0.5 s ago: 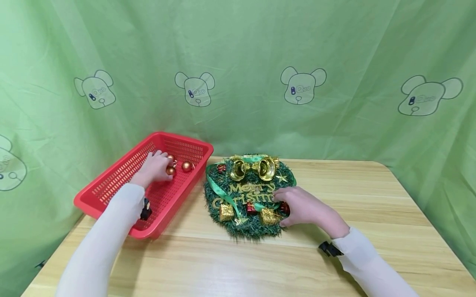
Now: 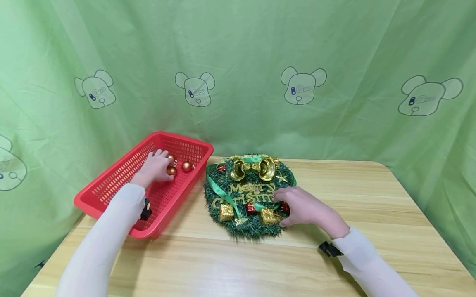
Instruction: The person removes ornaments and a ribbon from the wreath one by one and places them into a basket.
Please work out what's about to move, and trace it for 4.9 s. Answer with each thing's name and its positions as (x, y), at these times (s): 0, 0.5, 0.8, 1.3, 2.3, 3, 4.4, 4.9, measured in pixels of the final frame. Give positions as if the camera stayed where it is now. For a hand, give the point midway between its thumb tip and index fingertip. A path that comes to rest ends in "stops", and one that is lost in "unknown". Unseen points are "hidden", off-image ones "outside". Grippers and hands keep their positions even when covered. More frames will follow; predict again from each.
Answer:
left hand: (185, 172) (187, 169) (187, 168) (189, 164) (214, 148) (228, 150) (234, 164) (231, 165)

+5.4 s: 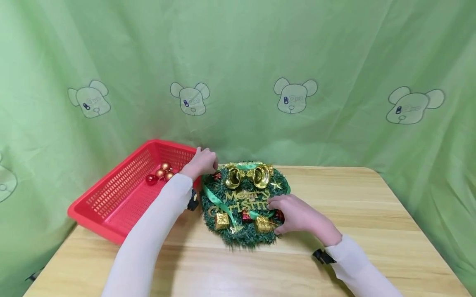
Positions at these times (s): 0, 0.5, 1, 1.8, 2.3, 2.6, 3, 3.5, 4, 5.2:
green satin ribbon: (214, 199) (214, 199) (222, 163) (221, 164) (222, 162) (222, 154) (219, 147) (223, 139) (225, 127) (225, 124)
left hand: (227, 170) (228, 168) (227, 164) (228, 164) (228, 161) (231, 154) (230, 147) (233, 138) (235, 127) (233, 122)

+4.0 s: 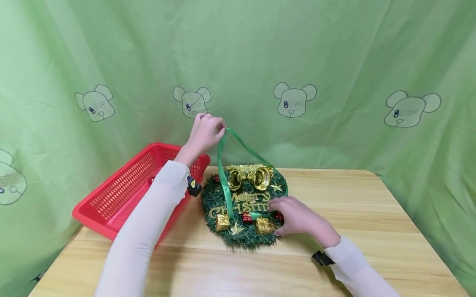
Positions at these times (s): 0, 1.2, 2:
green satin ribbon: (227, 130) (226, 127) (224, 115)
left hand: (236, 129) (235, 125) (232, 113)

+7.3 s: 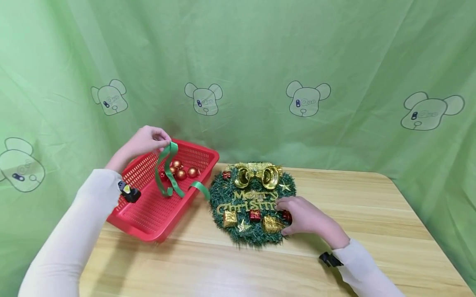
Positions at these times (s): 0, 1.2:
green satin ribbon: (171, 151) (89, 92)
left hand: (182, 143) (67, 69)

